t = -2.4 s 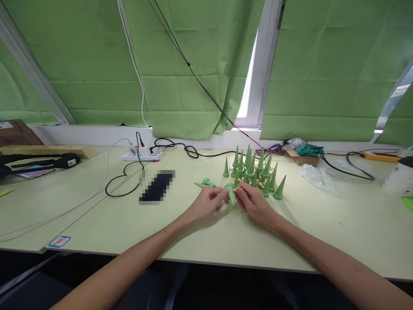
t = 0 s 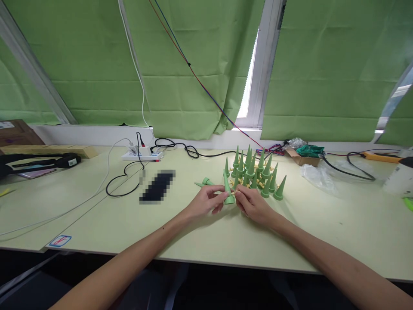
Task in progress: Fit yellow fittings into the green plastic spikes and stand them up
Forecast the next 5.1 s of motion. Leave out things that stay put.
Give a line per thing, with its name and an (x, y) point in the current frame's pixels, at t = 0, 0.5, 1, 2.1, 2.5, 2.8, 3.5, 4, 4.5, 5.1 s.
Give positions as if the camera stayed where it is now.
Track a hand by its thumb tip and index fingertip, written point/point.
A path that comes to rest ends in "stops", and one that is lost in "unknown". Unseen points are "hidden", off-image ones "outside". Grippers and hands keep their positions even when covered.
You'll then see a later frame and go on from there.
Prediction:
small yellow fitting: (234, 193) (234, 196) (235, 198) hidden hidden hidden hidden hidden (234, 203) (231, 206)
left hand: (230, 193)/(228, 202) (231, 199)/(232, 201) (231, 199)/(231, 201) (233, 197)/(232, 202) (236, 199)/(234, 203) (233, 203)/(228, 210) (235, 198)/(234, 203) (234, 195)/(230, 202) stops
right hand: (235, 190)/(243, 204) (235, 187)/(244, 206) (235, 187)/(243, 206) (234, 195)/(244, 205) (234, 192)/(242, 205) (233, 191)/(244, 206) (233, 194)/(243, 205) (233, 191)/(243, 204) (229, 204)/(242, 209) (230, 208)/(241, 212)

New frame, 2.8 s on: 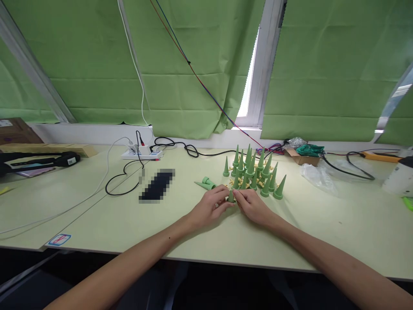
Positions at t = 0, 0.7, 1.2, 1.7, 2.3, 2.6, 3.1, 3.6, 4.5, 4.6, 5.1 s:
left hand: (233, 202)/(228, 209) (234, 197)/(233, 202) (233, 195)/(229, 201) (230, 189)/(230, 202) (232, 192)/(228, 205) (232, 192)/(228, 205) (232, 191)/(230, 204) (231, 191)/(224, 203) (219, 193)/(219, 199) (219, 190)/(220, 193) (224, 192)/(223, 194)
right hand: (233, 190)/(243, 205) (233, 193)/(242, 204) (233, 191)/(242, 203) (228, 203)/(241, 208) (230, 207)/(240, 211) (230, 208)/(239, 212) (228, 207)/(241, 211) (230, 206)/(241, 211) (230, 203)/(238, 209) (229, 204)/(238, 209) (232, 197)/(234, 199)

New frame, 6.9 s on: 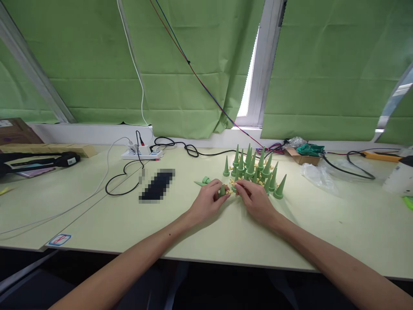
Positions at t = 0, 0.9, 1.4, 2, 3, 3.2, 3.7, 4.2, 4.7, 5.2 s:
left hand: (230, 193)/(225, 199) (226, 189)/(228, 190) (227, 192)/(229, 192) (228, 195)/(231, 196) (228, 195)/(230, 196) (229, 196)/(230, 196) (228, 195)/(227, 196) (229, 192)/(226, 193) (231, 196)/(229, 196) (230, 194)/(229, 194)
right hand: (237, 185)/(235, 192) (234, 189)/(230, 190) (233, 189)/(230, 192) (234, 188)/(239, 202) (233, 191)/(235, 198) (234, 190)/(238, 201) (233, 190)/(237, 204) (233, 192)/(230, 193) (234, 189)/(239, 202) (233, 191)/(236, 199)

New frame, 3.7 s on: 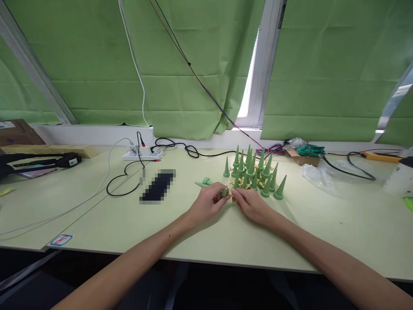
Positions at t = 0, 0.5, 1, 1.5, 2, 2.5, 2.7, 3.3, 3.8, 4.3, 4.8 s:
right hand: (233, 191)/(237, 204) (233, 193)/(230, 193) (234, 190)/(240, 203) (234, 191)/(236, 200) (233, 191)/(231, 195) (234, 190)/(240, 203) (233, 191)/(232, 194) (234, 190)/(232, 193) (234, 190)/(231, 191) (235, 191)/(233, 193) (234, 191)/(234, 195)

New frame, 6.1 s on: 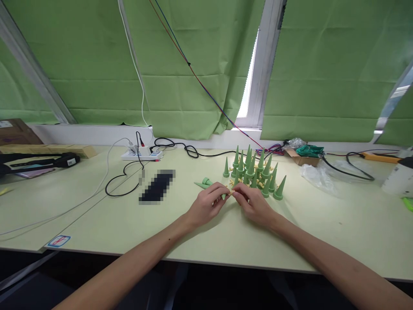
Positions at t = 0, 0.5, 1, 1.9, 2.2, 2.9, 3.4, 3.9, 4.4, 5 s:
green plastic spike: (223, 196) (224, 198) (223, 198) (224, 199) (223, 196) (224, 198) (220, 188) (220, 177) (224, 173) (224, 169)
left hand: (226, 197)/(232, 196) (225, 197)/(232, 196) (226, 198)/(231, 197) (227, 199)/(233, 199) (227, 197)/(231, 197) (225, 199)/(232, 199) (226, 191)/(224, 192) (225, 168)/(224, 172) (227, 163)/(226, 169) (226, 175)/(228, 175)
right hand: (234, 192)/(234, 198) (234, 193)/(233, 199) (234, 194)/(233, 199) (234, 193)/(241, 204) (232, 192)/(234, 199) (233, 193)/(240, 204) (233, 189)/(243, 204) (229, 196)/(241, 210) stops

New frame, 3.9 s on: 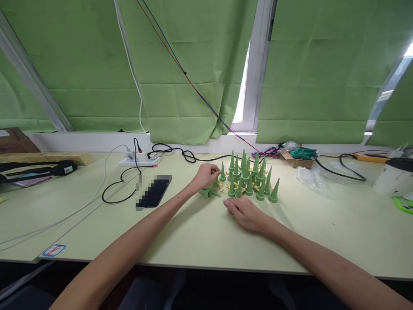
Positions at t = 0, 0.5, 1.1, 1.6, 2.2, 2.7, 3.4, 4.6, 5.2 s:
green plastic spike: (212, 192) (212, 192) (212, 192) hidden hidden (212, 193) (221, 196) (220, 191) (213, 187)
left hand: (221, 172)/(221, 177) (224, 168)/(222, 174) (222, 180)/(224, 179) (228, 188)/(229, 191) (224, 188)/(227, 191) (207, 199)/(207, 194) (221, 202)/(223, 199) (226, 192)/(226, 193) (219, 189)/(219, 189)
right hand: (225, 201)/(236, 214) (225, 202)/(238, 214) (225, 202)/(238, 214) (226, 203)/(238, 214) (225, 205)/(237, 215) (224, 205)/(238, 214) (224, 200)/(229, 206) (224, 205)/(229, 198) (228, 202)/(226, 195)

